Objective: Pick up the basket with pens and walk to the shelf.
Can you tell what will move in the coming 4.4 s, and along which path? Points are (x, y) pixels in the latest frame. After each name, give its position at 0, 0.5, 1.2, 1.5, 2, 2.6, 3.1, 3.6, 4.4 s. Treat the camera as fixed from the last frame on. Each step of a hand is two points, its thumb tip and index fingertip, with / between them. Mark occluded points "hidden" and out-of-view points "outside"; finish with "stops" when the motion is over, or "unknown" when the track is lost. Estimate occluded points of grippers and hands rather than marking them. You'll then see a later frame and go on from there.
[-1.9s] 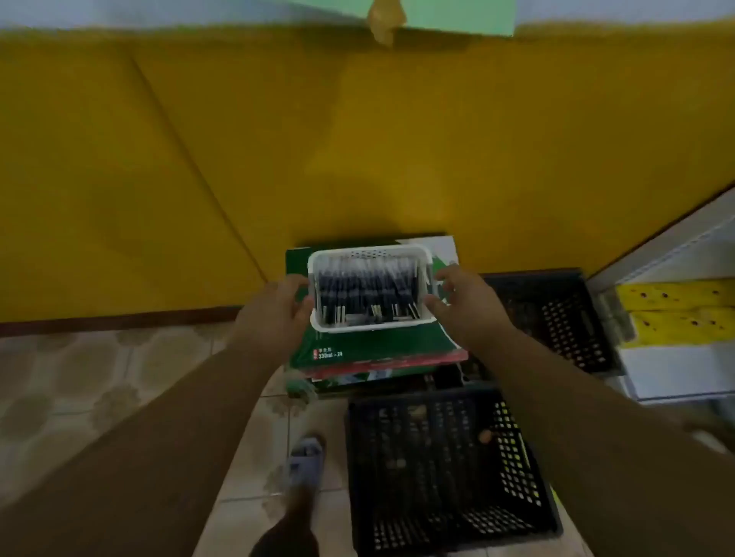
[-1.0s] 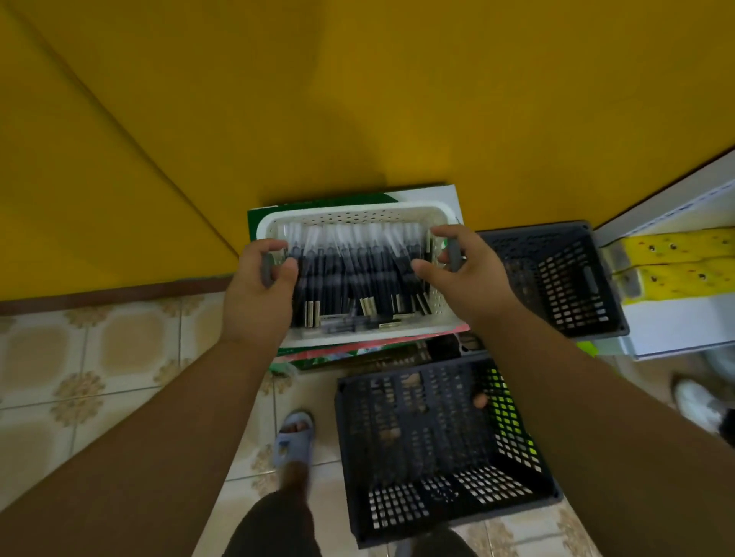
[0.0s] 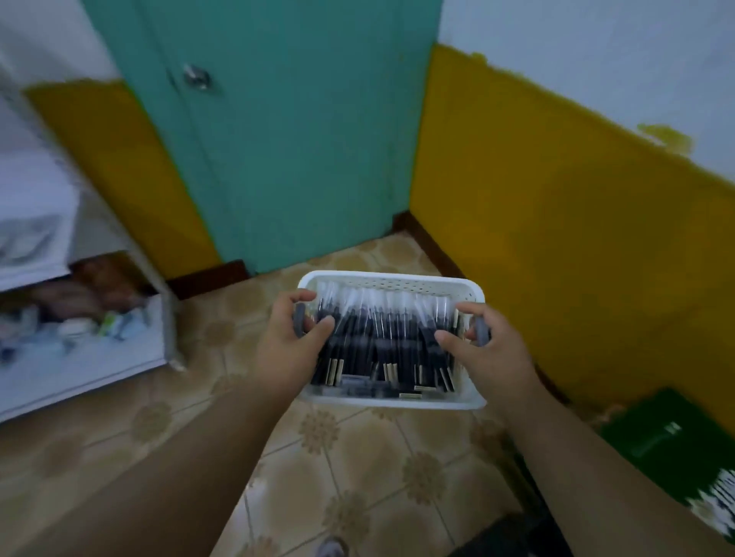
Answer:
white plastic basket: (389, 340) (67, 331) outside outside outside outside outside outside outside
left hand: (326, 314)/(317, 297) outside outside outside outside outside outside outside outside
right hand: (438, 330)/(455, 303) (111, 289)/(113, 260) outside outside outside outside outside outside outside

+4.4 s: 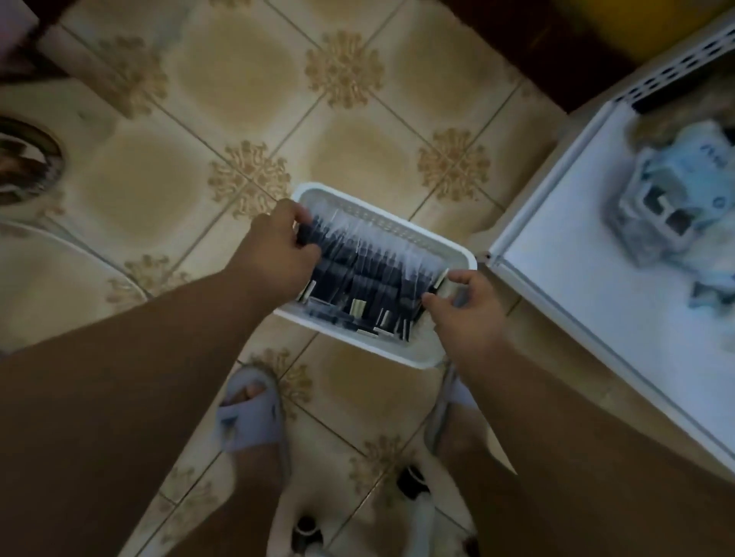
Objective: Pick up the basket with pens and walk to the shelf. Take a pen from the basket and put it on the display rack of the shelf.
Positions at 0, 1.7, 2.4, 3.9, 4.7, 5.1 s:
bunch of black pens: hidden (361, 257) (389, 239) hidden hidden hidden
left hand: (312, 244)/(310, 226) (379, 270)/(360, 240) (397, 244)/(392, 237) unknown
right hand: (425, 291)/(446, 277) (397, 278)/(399, 283) (411, 271)/(416, 278) unknown

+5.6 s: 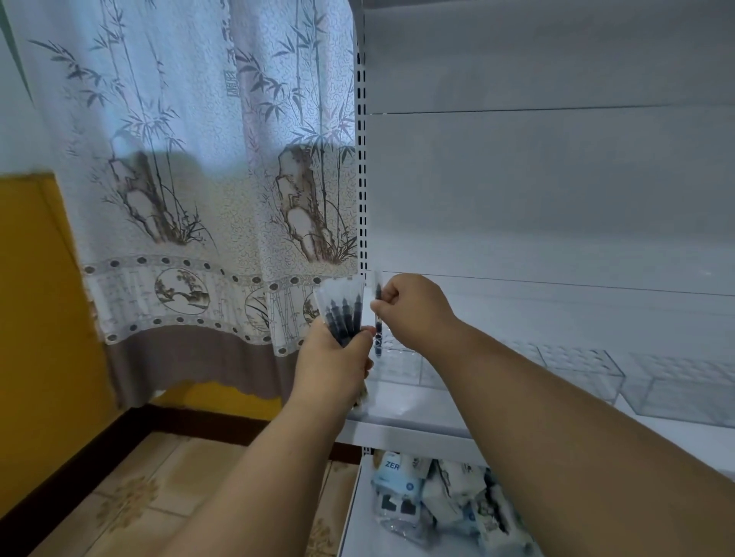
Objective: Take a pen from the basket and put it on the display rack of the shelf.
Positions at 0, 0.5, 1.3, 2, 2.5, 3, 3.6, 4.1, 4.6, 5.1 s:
bunch of black pens: (343, 324) (351, 325) (342, 329) (348, 331) (364, 331) (350, 319) (356, 318) (361, 318) (383, 334) (374, 324)
black pen with clear cap: hidden (371, 309) (392, 293) (390, 318) (391, 313) (393, 307) stops
black pen with clear cap: hidden hidden hidden hidden (380, 319) (433, 286) (406, 309) stops
black pen with clear cap: hidden hidden hidden hidden hidden hidden hidden hidden (398, 326) (419, 315)
left hand: (365, 325)/(367, 323) (382, 323)/(390, 322) (367, 326)/(367, 336) (370, 330)/(369, 331) (385, 339)/(394, 341) (372, 318)/(377, 339) (379, 320)/(382, 333) (385, 323)/(388, 335) (404, 338)/(416, 336) (397, 324)/(411, 333)
right hand: (374, 300)/(386, 307) (365, 305)/(367, 311) (398, 264)/(402, 278) (393, 308)/(400, 316) (377, 307)/(377, 320) (455, 249)/(453, 258) (408, 287)/(413, 291) (416, 287)/(421, 287) (388, 292)/(401, 302) (427, 264)/(425, 269)

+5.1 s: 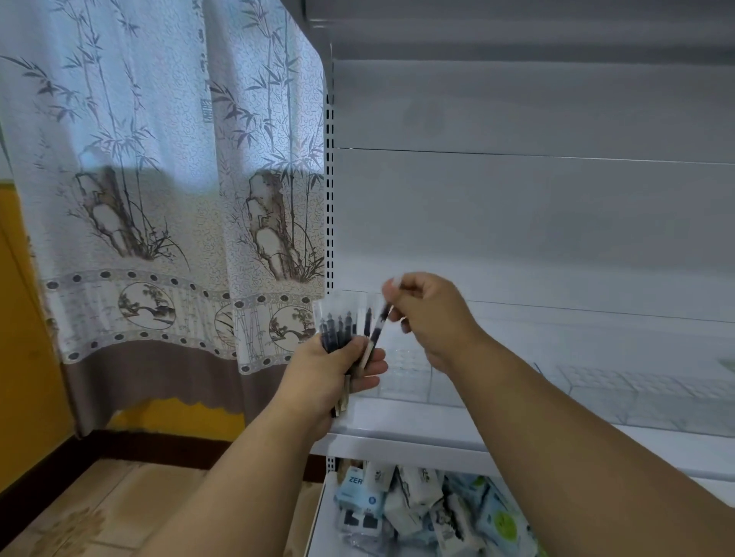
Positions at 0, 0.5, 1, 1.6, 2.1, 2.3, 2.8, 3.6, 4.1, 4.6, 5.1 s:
bunch of black pens: (336, 340) (331, 341) (330, 343) (345, 347) (343, 338) (343, 339) (349, 342) (355, 337) (354, 339) stops
black pen with clear cap: hidden hidden hidden (370, 336) (401, 318) (392, 330) (391, 338) (399, 325) stops
black pen with clear cap: hidden hidden hidden hidden hidden hidden hidden (423, 317) (407, 331) (406, 327) (405, 342)
left hand: (357, 340)/(369, 348) (348, 344)/(356, 346) (348, 345)/(356, 346) (367, 342)/(379, 347) (366, 334)/(374, 345) (365, 337)/(372, 347) (371, 340)/(378, 350) (372, 334)/(388, 347) (372, 338)/(387, 349) (372, 338)/(385, 344) (378, 340)/(390, 346)
right hand: (383, 287)/(382, 291) (382, 301)/(383, 309) (377, 312)/(379, 320) (373, 306)/(374, 325) (407, 283)/(409, 297) (389, 303)/(395, 317) (387, 315)/(397, 327) (442, 270)/(439, 281) (410, 298)/(408, 303) (405, 297)/(408, 294) (401, 320)/(405, 323)

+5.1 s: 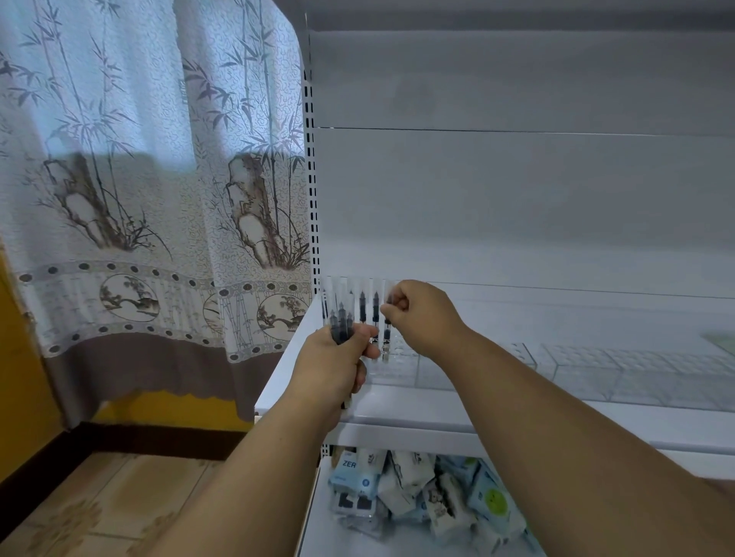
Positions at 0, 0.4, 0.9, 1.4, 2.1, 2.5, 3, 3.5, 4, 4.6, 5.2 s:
bunch of black pens: (341, 328) (376, 344) (361, 333) (342, 332) (365, 332) hidden hidden hidden hidden hidden hidden
black pen with clear cap: hidden (383, 322) (395, 307) (400, 322) stops
black pen with clear cap: hidden hidden hidden hidden hidden (421, 304) (414, 317) stops
black pen with clear cap: hidden hidden hidden hidden hidden (366, 326) (354, 322) (371, 322) (434, 301) (428, 321) (424, 328)
left hand: (362, 325)/(374, 330) (399, 335)/(412, 348) (379, 323)/(395, 335) (361, 326)/(378, 332) (387, 329)/(403, 337) (387, 313)/(403, 318) (366, 309)/(383, 325) (385, 314)/(402, 330) (416, 337)/(412, 345) (404, 345)/(404, 359) (407, 348)/(407, 363)
right hand: (385, 304)/(390, 307) (373, 297)/(379, 313) (393, 290)/(396, 299) (399, 296)/(403, 302) (400, 278)/(413, 274) (439, 254)/(427, 266) (420, 277)/(420, 297) (418, 283)/(424, 290) (470, 246)/(461, 260) (435, 281)/(436, 294) (423, 288)/(432, 300)

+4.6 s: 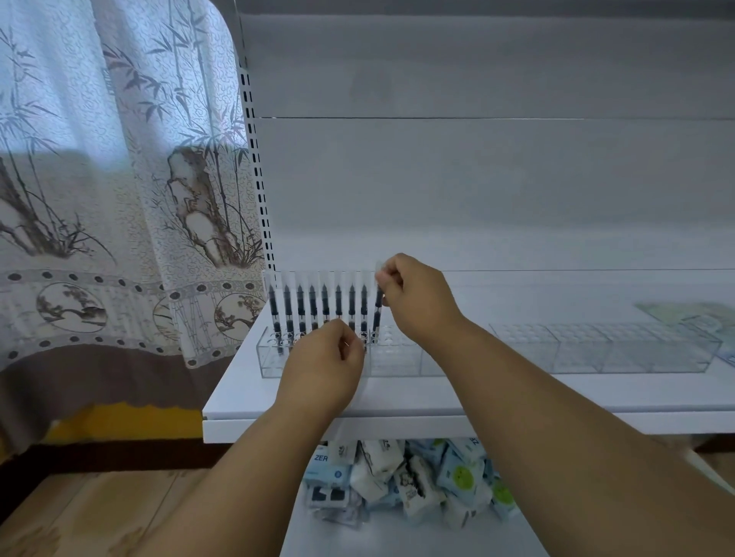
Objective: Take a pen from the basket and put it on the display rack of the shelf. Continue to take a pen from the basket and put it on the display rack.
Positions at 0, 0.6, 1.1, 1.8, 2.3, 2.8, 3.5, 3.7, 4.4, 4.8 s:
bunch of black pens: hidden hidden hidden hidden hidden outside outside outside outside (372, 500)
black pen with clear cap: hidden hidden hidden hidden hidden hidden hidden outside outside (457, 504)
left hand: (353, 335)/(354, 349) (356, 338)/(356, 353) (309, 376)/(306, 378) outside outside outside outside outside outside (407, 528)/(392, 506)
right hand: (381, 270)/(383, 282) (371, 278)/(381, 289) (332, 327)/(332, 320) outside outside outside outside outside outside (440, 497)/(448, 525)

